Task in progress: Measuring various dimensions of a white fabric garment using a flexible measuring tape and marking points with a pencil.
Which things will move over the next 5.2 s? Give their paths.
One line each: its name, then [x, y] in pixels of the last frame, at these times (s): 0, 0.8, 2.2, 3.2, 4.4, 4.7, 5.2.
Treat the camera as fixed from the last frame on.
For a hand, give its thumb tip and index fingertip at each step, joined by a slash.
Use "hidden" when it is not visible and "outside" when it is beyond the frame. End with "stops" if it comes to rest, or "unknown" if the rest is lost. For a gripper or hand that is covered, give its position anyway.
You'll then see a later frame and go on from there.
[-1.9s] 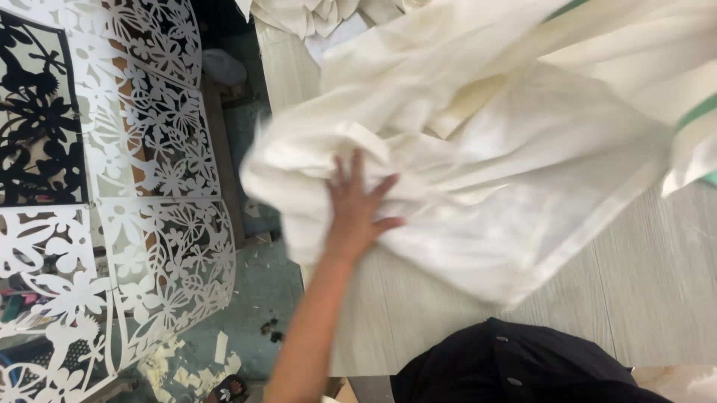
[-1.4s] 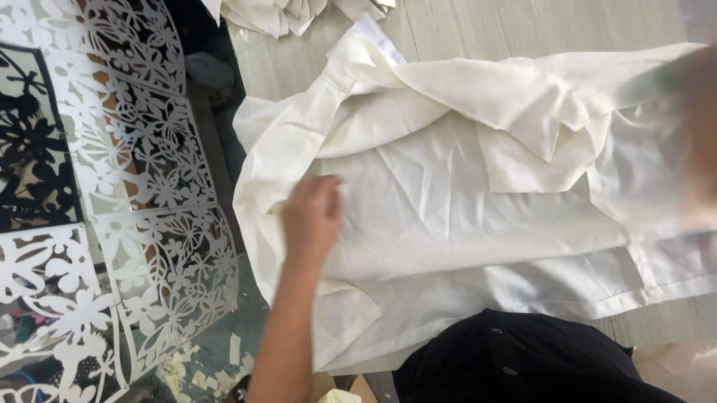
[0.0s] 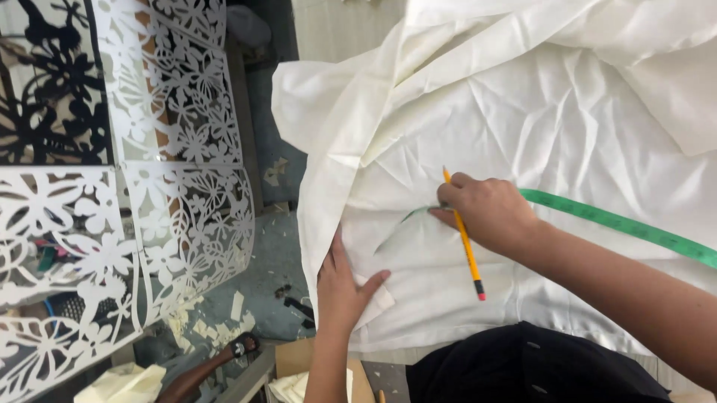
white fabric shirt: [504, 168] [505, 170] [505, 170] [505, 170] [544, 171] [501, 149] [532, 155]
green measuring tape: [583, 210] [557, 217] [546, 206] [548, 207] [577, 250] [589, 102] [522, 232]
yellow pencil: [464, 235] [475, 237] outside outside [630, 300] [707, 121] [593, 257]
left hand: [393, 270]/[332, 225] [435, 238]/[391, 209] [418, 249]/[374, 222] [419, 252]/[376, 224] [462, 112]/[477, 90] [425, 66]/[438, 26] [450, 85]/[441, 49]
right hand: [441, 212]/[451, 205] [444, 214]/[446, 206] outside outside [609, 268]/[617, 265] [698, 96]/[702, 87] [585, 231]/[596, 225]

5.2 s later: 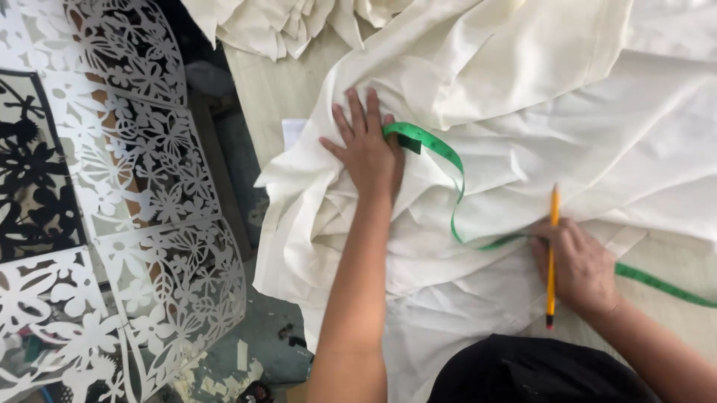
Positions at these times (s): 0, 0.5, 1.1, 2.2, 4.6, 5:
white fabric shirt: [482, 168] [500, 166] [505, 176] [494, 173] [548, 176] [515, 162]
green measuring tape: [482, 246] [520, 161] [523, 169] [540, 179] [579, 188] [522, 209]
yellow pencil: [552, 257] [700, 247] [678, 310] [644, 341] hidden [478, 85]
left hand: [388, 121]/[372, 91] [362, 100]/[372, 77] [334, 58]/[335, 41] [401, 103]/[372, 83] [449, 141]/[413, 95] [466, 187]/[448, 180]
right hand: [540, 234]/[549, 227] [663, 224]/[668, 219] [640, 275]/[643, 277] [604, 328]/[619, 308] [658, 159]/[646, 138] [421, 93]/[422, 111]

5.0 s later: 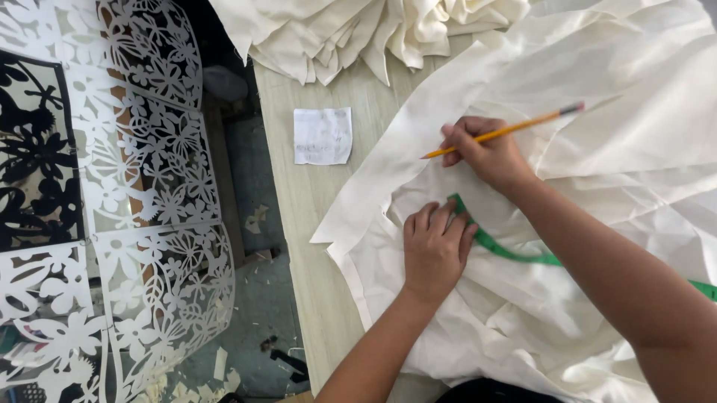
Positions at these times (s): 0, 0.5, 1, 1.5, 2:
yellow pencil: [504, 131] [556, 86] [545, 136] [533, 146] [536, 146]
left hand: [480, 227]/[462, 217] [473, 221]/[469, 158] [474, 225]/[476, 169] [472, 228]/[476, 176] [471, 230]/[476, 176]
right hand: [446, 132]/[445, 149] [494, 79]/[491, 113] [471, 138]/[486, 159] [464, 143]/[479, 160] [468, 141]/[480, 160]

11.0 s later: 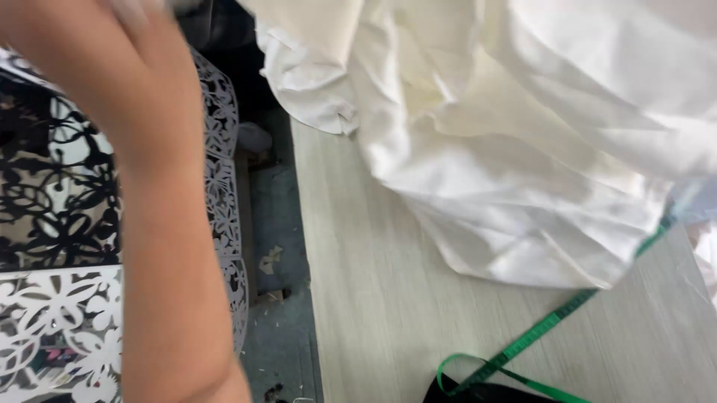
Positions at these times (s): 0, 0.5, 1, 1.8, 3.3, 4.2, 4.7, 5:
white fabric shirt: [515, 134] [498, 178] [476, 191] [459, 200] stops
green measuring tape: hidden [550, 320] [527, 298] [486, 260] [482, 264] [487, 264] [483, 265] [490, 266]
yellow pencil: hidden [660, 302] [545, 288] [397, 270] [429, 254] [456, 274] [440, 250] [426, 260]
left hand: [238, 90]/[254, 48] [343, 257]/[355, 221] [312, 276]/[327, 261] [335, 266]/[329, 254] [396, 290]/[372, 269] [394, 290]/[388, 269] stops

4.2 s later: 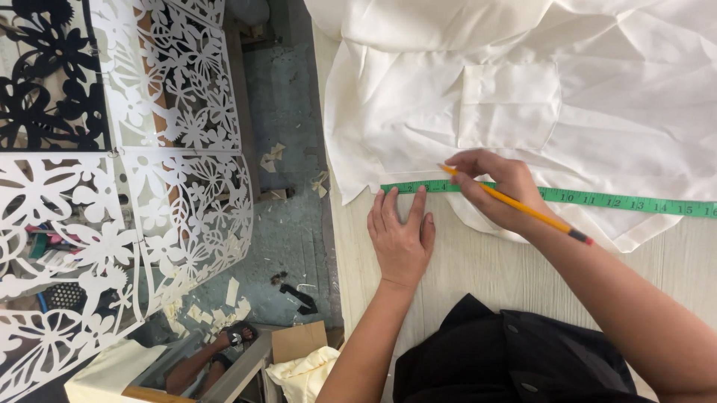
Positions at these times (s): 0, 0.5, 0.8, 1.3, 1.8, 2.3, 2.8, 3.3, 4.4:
green measuring tape: [555, 195] [548, 195] [557, 197] [597, 198] [632, 190] [631, 191] [616, 193] [564, 198] [548, 239]
yellow pencil: [516, 205] [495, 171] [474, 183] [522, 235] [558, 240] [560, 241] [579, 184] [608, 236] outside
left hand: [428, 214]/[423, 189] [426, 214]/[422, 190] [427, 214]/[423, 189] [444, 219]/[432, 190] [495, 225]/[478, 189] [492, 225]/[474, 190] [498, 229]/[483, 191] [455, 230]/[446, 188] [404, 213]/[395, 186]
right hand: [456, 178]/[449, 170] [439, 180]/[443, 179] [438, 181]/[439, 178] [497, 187]/[497, 191] [547, 195]/[538, 191] [544, 193]/[537, 190] [514, 184]/[515, 178] [556, 201]/[566, 182] [708, 311]/outside

